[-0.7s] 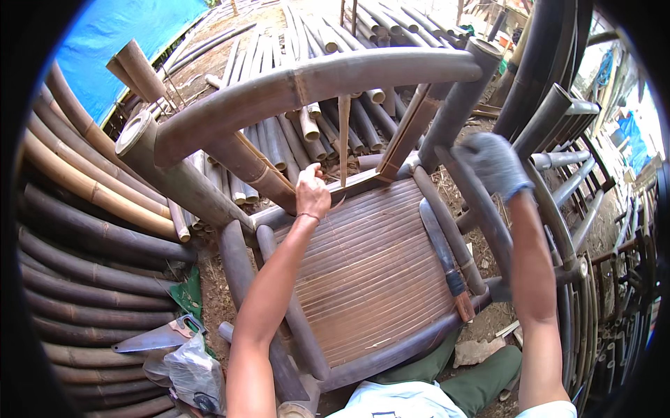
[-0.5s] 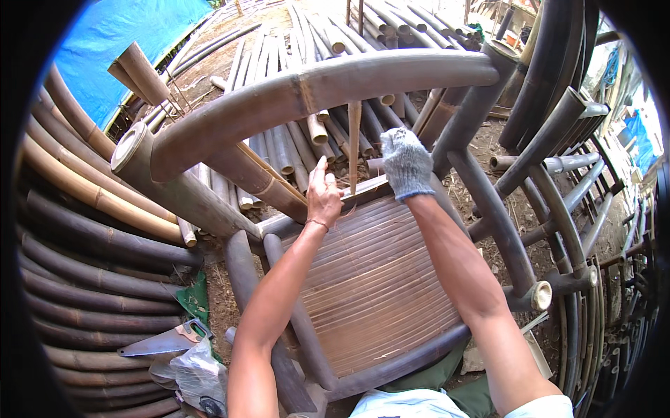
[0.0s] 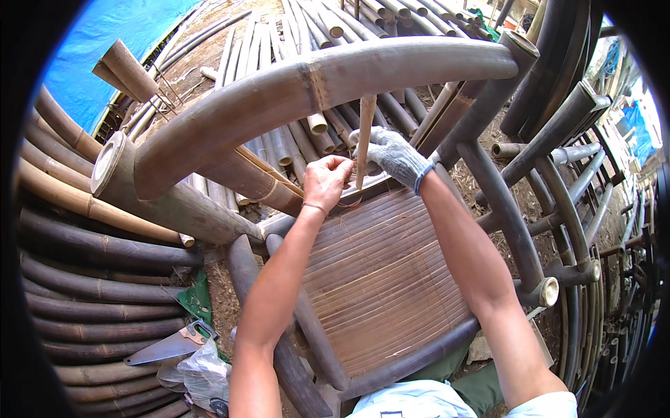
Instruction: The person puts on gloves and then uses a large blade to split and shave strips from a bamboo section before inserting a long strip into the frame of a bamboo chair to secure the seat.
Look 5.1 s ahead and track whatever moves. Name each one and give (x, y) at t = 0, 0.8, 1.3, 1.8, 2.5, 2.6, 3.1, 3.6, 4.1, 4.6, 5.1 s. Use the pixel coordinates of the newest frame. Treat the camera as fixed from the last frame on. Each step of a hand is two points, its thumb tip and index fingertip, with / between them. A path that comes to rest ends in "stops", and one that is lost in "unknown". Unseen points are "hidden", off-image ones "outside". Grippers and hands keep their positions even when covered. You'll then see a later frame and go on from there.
large blade with wooden handle: (465, 264) (465, 264) (465, 264) (465, 264) (465, 264) (465, 264) (465, 264) (465, 264) (460, 266) (559, 381) (504, 402)
thin brown bamboo strand: (351, 203) (370, 196) (366, 193) (362, 191) (387, 192) (385, 196) (379, 208) hidden hidden hidden hidden
left hand: (352, 162)/(351, 165) (345, 162)/(335, 151) (342, 160)/(353, 152) (349, 194)/(353, 182) (353, 194)/(354, 180) (354, 194)/(355, 181) (352, 193)/(352, 180) (378, 235)/(379, 213) (441, 385)/(448, 375) (498, 327)/(494, 323) (498, 324)/(494, 320)
right hand: (363, 148)/(359, 142) (434, 361)/(438, 361) (521, 348)/(542, 325) (372, 196)/(380, 198) (444, 181)/(439, 190) (424, 195)/(426, 201) (411, 240)/(414, 241) (492, 401)/(487, 394) (477, 289)/(477, 283) (543, 398)/(547, 395) (490, 410)/(492, 411)

